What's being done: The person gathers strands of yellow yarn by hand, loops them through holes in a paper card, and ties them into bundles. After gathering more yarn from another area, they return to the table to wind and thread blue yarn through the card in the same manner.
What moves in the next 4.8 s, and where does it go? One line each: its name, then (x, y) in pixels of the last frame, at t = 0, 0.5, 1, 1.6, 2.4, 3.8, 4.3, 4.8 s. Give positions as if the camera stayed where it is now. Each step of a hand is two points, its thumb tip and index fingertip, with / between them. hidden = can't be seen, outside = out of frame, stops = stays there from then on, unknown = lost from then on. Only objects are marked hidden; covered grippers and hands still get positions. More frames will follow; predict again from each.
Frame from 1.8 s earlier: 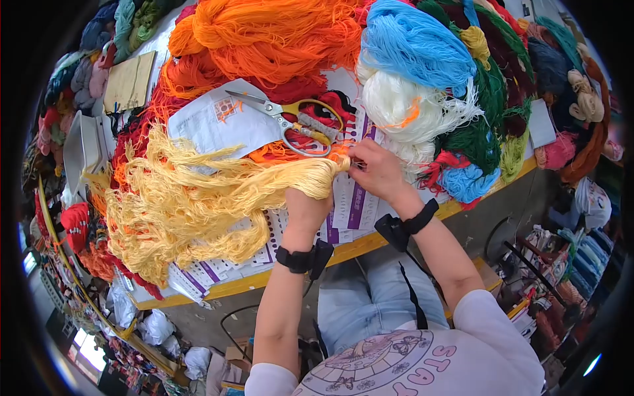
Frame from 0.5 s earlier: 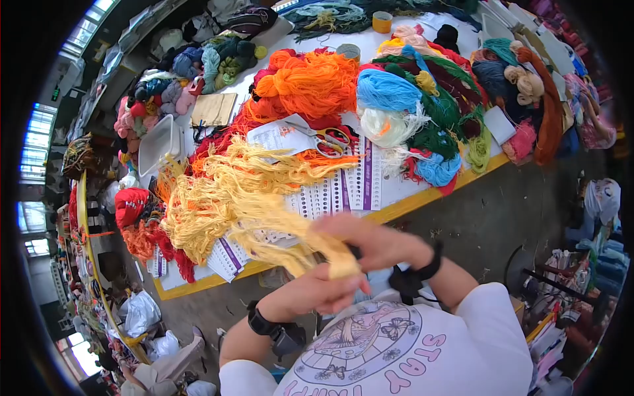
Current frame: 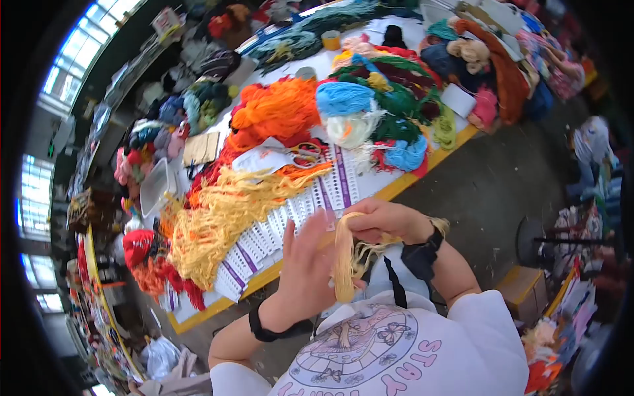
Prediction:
yellow yarn bundle: (344, 255) (392, 269) (491, 314) (490, 348) hidden hidden hidden hidden
slim blue yarn bundle: (366, 64) (366, 64) (366, 64) (366, 64) (366, 64) (366, 64) (386, 60) (402, 24)
left hand: (355, 263)/(338, 238) (366, 270)/(391, 240) (487, 338)/(488, 326) (488, 354)/(482, 351) (423, 280)/(419, 279) (353, 225)/(346, 212) (359, 220)/(351, 209) (344, 130)/(335, 119)
right hand: (347, 224)/(353, 235) (402, 274)/(405, 235) (491, 316)/(487, 296) (493, 356)/(487, 355) (568, 341)/(570, 340) (379, 63)/(380, 63) (384, 56)/(383, 58) (405, 31)/(398, 24)

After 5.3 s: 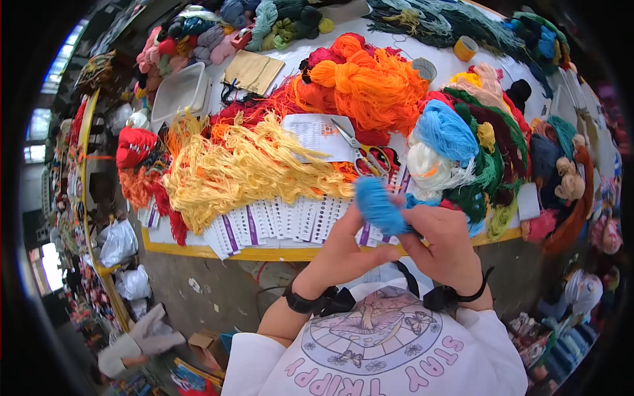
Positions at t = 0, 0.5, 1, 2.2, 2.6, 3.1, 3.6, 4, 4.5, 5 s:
slim blue yarn bundle: (381, 208) (207, 250) (219, 218) (276, 203) (276, 224) (266, 229) (137, 221) (147, 211) (119, 297) (188, 247)
printed paper sheet: (319, 137) (319, 137) (309, 128) (341, 137) stops
left hand: (394, 237)/(392, 214) (196, 272)/(212, 258) (210, 236)/(222, 226) (287, 221)/(293, 229) (221, 241)/(218, 227) (222, 258)/(238, 263) (52, 207)/(49, 195) (84, 223)/(91, 219) (59, 291)/(61, 283) (185, 237)/(191, 233)
right hand: (406, 236)/(400, 222) (332, 153)/(332, 156) (337, 124)/(333, 128) (291, 214)/(289, 217) (350, 225)/(356, 225) (318, 214)/(317, 212) (347, 204)/(347, 209) (341, 203)/(344, 205) (212, 235)/(211, 230) (191, 216)/(188, 211)

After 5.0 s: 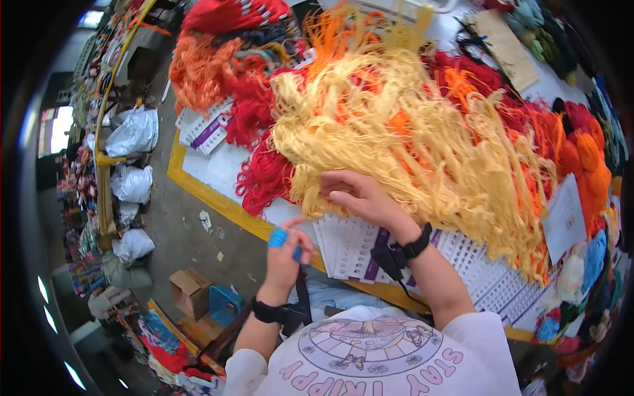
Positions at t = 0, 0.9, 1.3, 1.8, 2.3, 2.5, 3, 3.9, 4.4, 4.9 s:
slim blue yarn bundle: (281, 241) (229, 272) (265, 279) (270, 260) (270, 243) (285, 232) (279, 230) (268, 229) (238, 258) (262, 267)
white and purple punched card: hidden hidden hidden (326, 250) (326, 250) (338, 253) (320, 252) (313, 256) (297, 292) (297, 292)
left hand: (293, 229)/(302, 220) (238, 279)/(255, 253) (258, 273)/(293, 257) (281, 252)/(292, 250) (282, 238)/(292, 231) (313, 228)/(317, 223) (302, 228)/(307, 227) (280, 228)/(282, 229) (228, 243)/(262, 231) (260, 261)/(295, 246)
right hand: (333, 195)/(324, 178) (255, 277)/(253, 264) (283, 275)/(282, 267) (311, 261)/(311, 255) (386, 223)/(386, 212) (318, 228)/(317, 217) (319, 227)/(323, 214) (321, 220)/(325, 211) (279, 251)/(280, 245) (285, 266)/(284, 262)

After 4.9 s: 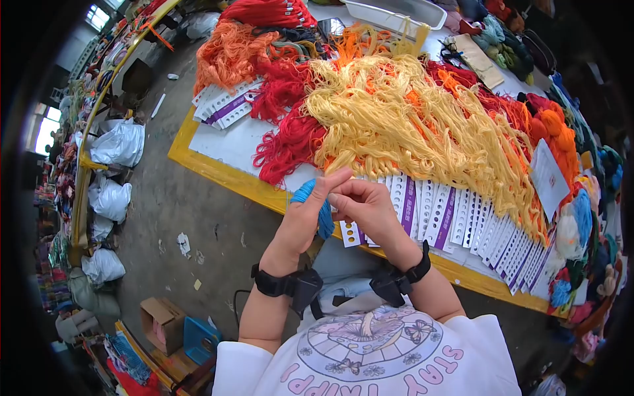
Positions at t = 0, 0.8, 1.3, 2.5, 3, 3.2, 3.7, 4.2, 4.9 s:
slim blue yarn bundle: (309, 196) (307, 196) (294, 189) (304, 180) (205, 207) (269, 200) (317, 190) (267, 203) (323, 185)
white and purple punched card: hidden hidden hidden (360, 200) (361, 203) (360, 213) (360, 213) (360, 213) hidden
left hand: (317, 174)/(346, 173) (328, 183)/(341, 189) (308, 181)/(321, 182) (330, 175)/(333, 176) (193, 186)/(200, 187) (260, 171)/(288, 167) (326, 166)/(351, 164) (242, 165)/(256, 161) (360, 180)/(353, 185)
right hand: (335, 194)/(331, 195) (349, 196)/(344, 193) (508, 161)/(506, 153) (362, 179)/(363, 169) (365, 175)/(366, 166) (334, 185)/(333, 182) (341, 189)/(338, 190) (533, 178)/(531, 168) (374, 175)/(377, 166)

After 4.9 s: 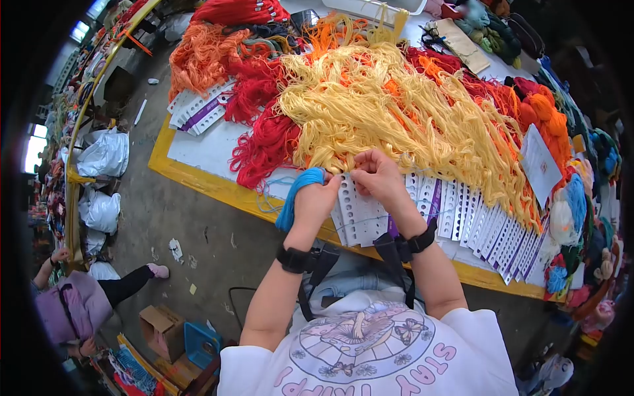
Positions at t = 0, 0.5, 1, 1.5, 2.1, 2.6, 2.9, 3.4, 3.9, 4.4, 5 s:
slim blue yarn bundle: (301, 186) (299, 183) (247, 200) (271, 193) (247, 213) (316, 186) (310, 183) (306, 180) (186, 222) (297, 196) (298, 193)
white and purple punched card: hidden hidden hidden hidden hidden (378, 214) (355, 210) (354, 209) (355, 210) hidden hidden
left hand: (339, 178)/(333, 183) (331, 172)/(329, 178) (244, 173)/(248, 178) (273, 164)/(312, 158) (221, 169)/(238, 161) (353, 178)/(349, 180) (341, 178)/(343, 183) (340, 176)/(346, 176) (179, 189)/(190, 188) (306, 168)/(337, 164) (317, 172)/(339, 169)
right hand: (353, 173)/(356, 163) (350, 176)/(353, 163) (357, 171)/(357, 159) (307, 191)/(305, 187) (534, 167)/(533, 158) (365, 174)/(365, 163) (359, 176)/(361, 163) (362, 174)/(361, 163) (362, 170)/(361, 162) (321, 197)/(320, 195) (330, 194)/(327, 193)

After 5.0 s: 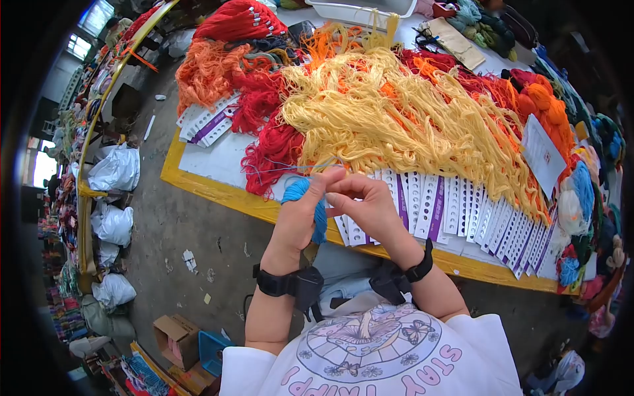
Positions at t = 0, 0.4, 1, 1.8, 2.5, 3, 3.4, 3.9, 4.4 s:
slim blue yarn bundle: (301, 194) (299, 192) (300, 191) (306, 189) (328, 184) (324, 186) (209, 197) (167, 220) (206, 251)
left hand: (317, 173)/(339, 171) (319, 176)/(336, 175) (329, 178)/(340, 175) (325, 179)/(334, 176) (362, 180)/(363, 186) (355, 182)/(356, 184) (185, 156)/(187, 164) (141, 207)/(151, 196) (190, 239)/(206, 232)
right hand: (331, 194)/(329, 193) (337, 187)/(332, 188) (336, 189)/(334, 188) (477, 157)/(474, 148) (373, 180)/(375, 169) (374, 178)/(373, 168) (377, 171)/(376, 164) (357, 153)/(358, 152) (316, 210)/(316, 201)

